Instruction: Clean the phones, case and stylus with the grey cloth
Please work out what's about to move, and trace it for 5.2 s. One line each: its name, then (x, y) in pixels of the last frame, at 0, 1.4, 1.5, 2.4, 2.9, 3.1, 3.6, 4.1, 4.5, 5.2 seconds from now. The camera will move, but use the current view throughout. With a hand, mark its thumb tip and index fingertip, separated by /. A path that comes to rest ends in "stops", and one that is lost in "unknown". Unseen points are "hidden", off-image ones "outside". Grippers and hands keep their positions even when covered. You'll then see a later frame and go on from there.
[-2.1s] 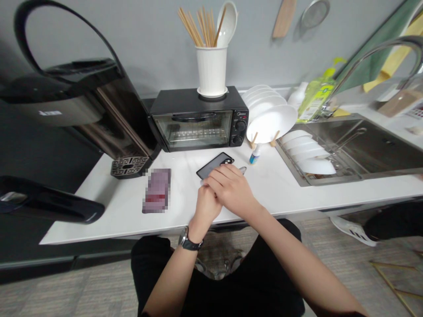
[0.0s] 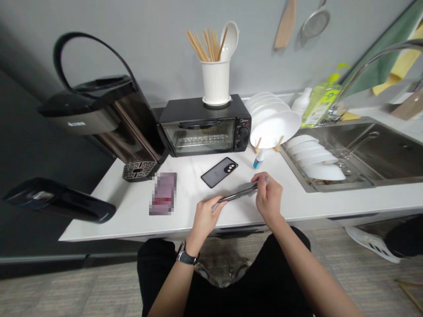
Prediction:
grey cloth: (266, 180) (246, 190) (241, 190) (242, 190) (243, 190) (223, 196) (239, 187) (240, 192) (212, 200) (214, 200)
left hand: (226, 202)/(228, 200) (226, 202)/(225, 206) (224, 202)/(224, 206) (216, 205)/(222, 207) (226, 203)/(224, 208) (220, 203)/(222, 208) (224, 202)/(224, 205) (225, 203)/(225, 204) (216, 206)/(222, 209) (215, 205)/(221, 210)
right hand: (261, 176)/(252, 183) (241, 193)/(242, 188) (234, 193)/(236, 193) (214, 209)/(209, 192) (246, 187)/(241, 182) (225, 201)/(221, 190) (242, 186)/(238, 188) (243, 190)/(244, 188) (212, 213)/(208, 194) (213, 209)/(210, 191)

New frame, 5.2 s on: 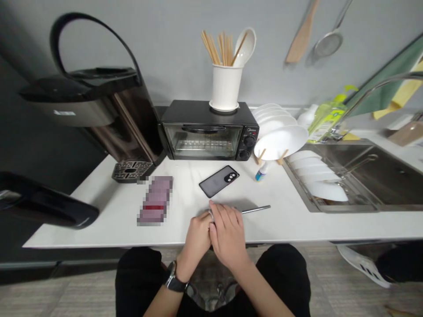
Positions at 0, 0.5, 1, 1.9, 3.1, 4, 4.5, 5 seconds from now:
black-screened smartphone: (241, 212) (236, 211) (238, 210) (236, 209) (238, 209) (246, 203) (237, 200) (247, 202)
grey cloth: (213, 214) (237, 203) (240, 205) hidden (246, 202) (256, 187) (246, 196) (237, 205)
left hand: (214, 219)/(220, 225) (223, 217)/(224, 218) (222, 218)/(225, 216) (223, 216)/(225, 216) (225, 216)/(225, 217) (249, 205)/(249, 203) (237, 204)/(237, 213) (235, 211)/(237, 215)
right hand: (212, 224)/(210, 203) (242, 199)/(237, 205) (238, 215)/(237, 198) (234, 204)/(233, 206) (239, 202)/(240, 203) (259, 204)/(248, 190) (234, 203)/(226, 190) (227, 206)/(232, 198)

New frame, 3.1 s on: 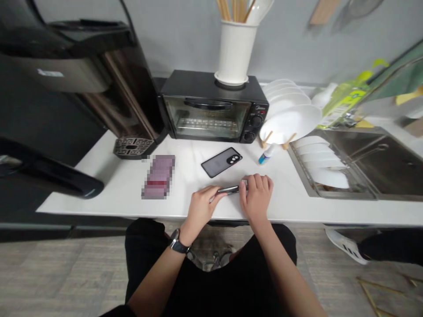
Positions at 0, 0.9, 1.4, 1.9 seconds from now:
black-screened smartphone: (237, 188) (246, 182) (237, 180) (246, 182)
grey cloth: (245, 182) (257, 167) (247, 175) (237, 184)
left hand: (223, 195)/(223, 196) (249, 184)/(248, 183) (237, 184)/(236, 192) (233, 190)/(235, 194)
right hand: (239, 183)/(239, 183) (259, 183)/(249, 170) (234, 181)/(227, 168) (226, 184)/(233, 176)

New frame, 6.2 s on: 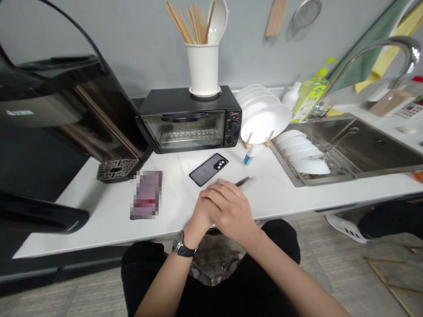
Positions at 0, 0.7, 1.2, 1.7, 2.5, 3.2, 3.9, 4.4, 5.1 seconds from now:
black-screened smartphone: (233, 188) (233, 194) (233, 199) (225, 201) (221, 200) (227, 198) (226, 199) (229, 198) (225, 200)
grey cloth: (219, 183) (219, 182) (240, 188) (241, 187) (233, 188) (211, 200) (217, 207) (215, 206) (243, 197)
left hand: (226, 192)/(227, 197) (225, 196)/(225, 201) (233, 210)/(229, 191) (215, 214)/(212, 183) (212, 214)/(195, 178) (206, 210)/(195, 178) (209, 213)/(196, 178) (209, 211)/(198, 178) (214, 216)/(202, 178)
right hand: (210, 200)/(205, 202) (215, 191)/(212, 190) (248, 200)/(237, 200) (235, 201)/(231, 188) (219, 210)/(221, 188) (195, 224)/(199, 198) (209, 228)/(208, 204) (203, 232)/(204, 204) (235, 214)/(235, 191)

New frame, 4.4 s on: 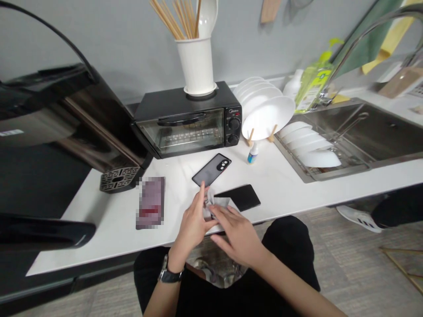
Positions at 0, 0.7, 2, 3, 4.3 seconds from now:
grey cloth: (221, 210) (250, 199) (249, 190) (225, 207) (246, 191)
right hand: (211, 238)/(210, 209) (243, 216)/(240, 193) (232, 205)/(236, 183) (217, 234)/(216, 206) (224, 205)/(231, 184)

